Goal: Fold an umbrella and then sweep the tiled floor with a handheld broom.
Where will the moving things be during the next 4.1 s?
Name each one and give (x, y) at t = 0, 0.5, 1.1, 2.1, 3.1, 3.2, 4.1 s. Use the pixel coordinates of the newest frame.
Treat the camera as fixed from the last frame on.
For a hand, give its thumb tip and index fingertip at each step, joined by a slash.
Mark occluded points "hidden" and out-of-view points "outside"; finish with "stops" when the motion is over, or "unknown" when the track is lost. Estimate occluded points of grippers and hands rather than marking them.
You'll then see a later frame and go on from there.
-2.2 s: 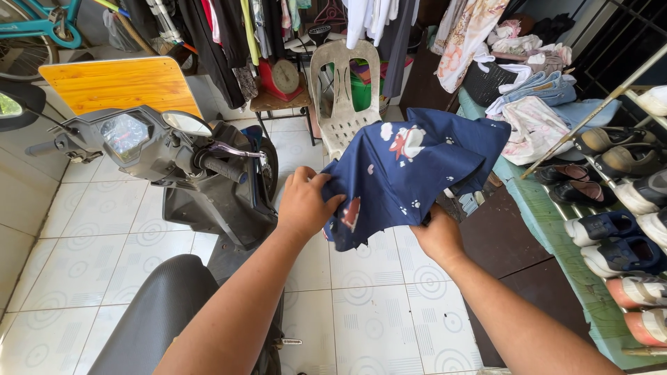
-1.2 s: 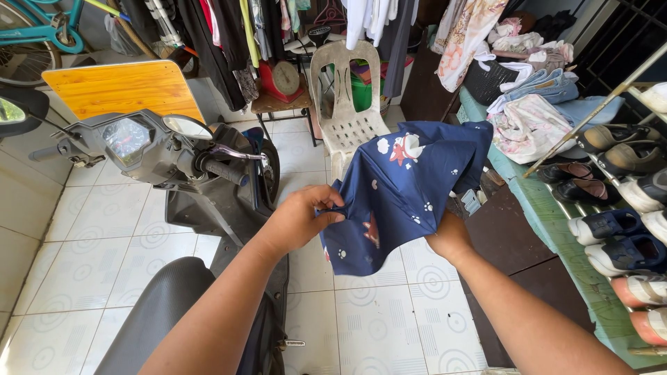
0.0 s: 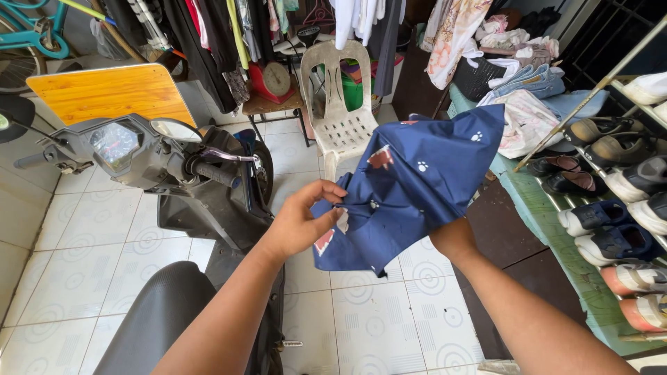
navy patterned folding umbrella: (412, 187) (403, 193) (412, 166) (425, 177) (414, 170) (410, 168) (355, 190)
left hand: (347, 210)/(343, 193) (358, 209)/(351, 204) (335, 207)/(304, 203) (371, 211)/(360, 207) (292, 198)/(293, 196) (293, 189)/(286, 187) (300, 184)/(299, 164)
right hand: (426, 212)/(425, 200) (422, 216)/(431, 205) (419, 210)/(433, 199) (425, 217)/(442, 204) (420, 211)/(430, 205) (421, 211)/(433, 202) (363, 248)/(369, 243)

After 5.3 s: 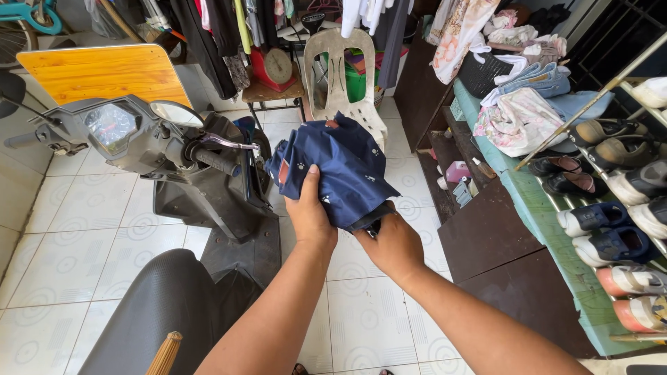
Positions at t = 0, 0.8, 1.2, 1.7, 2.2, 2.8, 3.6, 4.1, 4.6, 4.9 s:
navy patterned folding umbrella: (336, 174) (343, 192) (349, 195) (361, 192) (370, 197) (407, 192) (385, 189) (398, 195) (385, 207) (371, 210)
left hand: (313, 167)/(296, 156) (334, 174)/(316, 163) (334, 184)/(333, 171) (353, 176)/(336, 165) (368, 180)/(354, 167) (360, 198)/(353, 195) (348, 175)/(361, 169) (359, 181)/(354, 193) (345, 184)/(360, 189) (341, 191)/(347, 203)
right hand: (353, 228)/(377, 215) (369, 228)/(377, 224) (372, 235)/(367, 236) (363, 242)/(383, 218) (400, 221)/(387, 228) (399, 227)/(401, 225) (412, 201)/(371, 232) (404, 213)/(398, 227) (416, 212)/(390, 251) (389, 206)/(375, 211)

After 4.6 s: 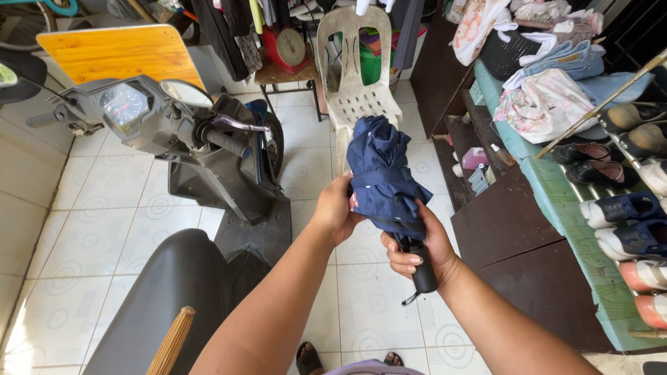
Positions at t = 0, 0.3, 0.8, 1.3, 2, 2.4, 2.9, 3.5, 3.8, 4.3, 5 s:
navy patterned folding umbrella: (388, 193) (373, 196) (393, 205) (401, 216) (403, 229) (414, 223) (408, 221) (421, 216) (416, 219) (410, 227) (476, 230)
left hand: (347, 170)/(362, 175) (342, 177)/(349, 189) (342, 196)/(334, 206) (369, 200)/(371, 212) (385, 222)/(378, 230) (399, 217)/(390, 215) (397, 214)/(384, 219) (404, 213)/(392, 220) (400, 215)/(387, 216) (398, 217)/(376, 200) (483, 218)/(466, 181)
right hand: (420, 197)/(393, 237) (392, 192)/(378, 197) (401, 220)/(388, 224) (421, 219)/(390, 242) (407, 234)/(393, 230) (458, 210)/(393, 228) (415, 232)/(403, 200) (429, 228)/(403, 213) (423, 228)/(397, 219) (421, 236)/(394, 226) (469, 249)/(466, 226)

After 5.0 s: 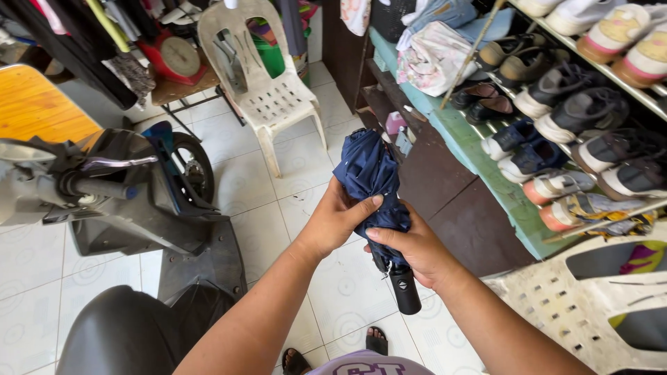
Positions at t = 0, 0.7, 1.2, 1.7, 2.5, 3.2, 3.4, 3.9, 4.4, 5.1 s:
navy patterned folding umbrella: (379, 210) (612, 250) outside outside outside outside outside outside outside outside
left hand: (378, 198)/(363, 164) (467, 152)/(487, 159) (543, 176)/(572, 206) outside outside outside outside outside outside outside
right hand: (374, 232)/(375, 207) (604, 254)/(582, 241) outside outside outside unknown

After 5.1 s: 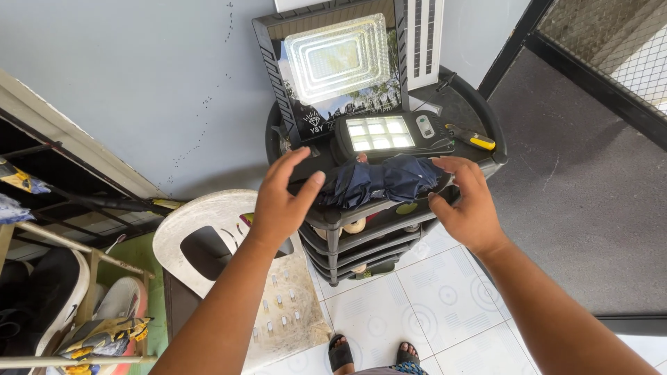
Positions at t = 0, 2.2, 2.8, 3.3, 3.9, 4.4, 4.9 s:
left hand: (323, 178)/(309, 151) outside outside outside outside outside outside

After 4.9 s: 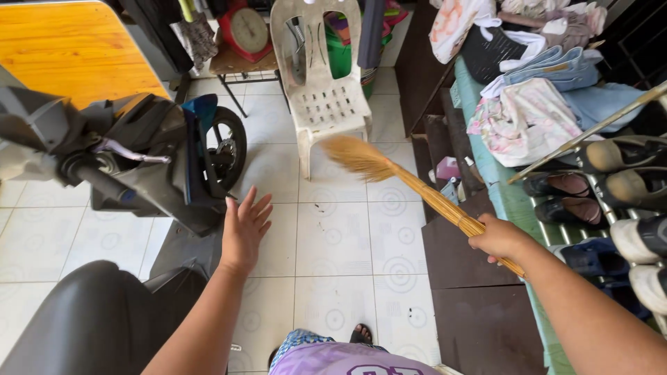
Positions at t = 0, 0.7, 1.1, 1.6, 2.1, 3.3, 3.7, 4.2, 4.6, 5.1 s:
handheld grass broom: (419, 186) (427, 140) (411, 101) (397, 99) (399, 69) (401, 92) (404, 97) (404, 118) stops
left hand: (230, 198)/(257, 186) (304, 68)/(319, 77) (319, 18)/(332, 32) (313, 24)/(323, 38) (316, 34)/(323, 50) (321, 44)/(332, 58) (321, 44)/(331, 58) (322, 44)/(333, 55) (309, 48)/(322, 61) (319, 35)/(331, 48)
right hand: (471, 242)/(476, 229) (444, 132)/(443, 132) (426, 74)/(425, 79) (406, 79)/(410, 76) (396, 61)/(400, 58) (406, 81)/(410, 74) (413, 80)/(419, 77) (415, 87)/(419, 90) (410, 97)/(417, 99) (420, 98)/(423, 100)

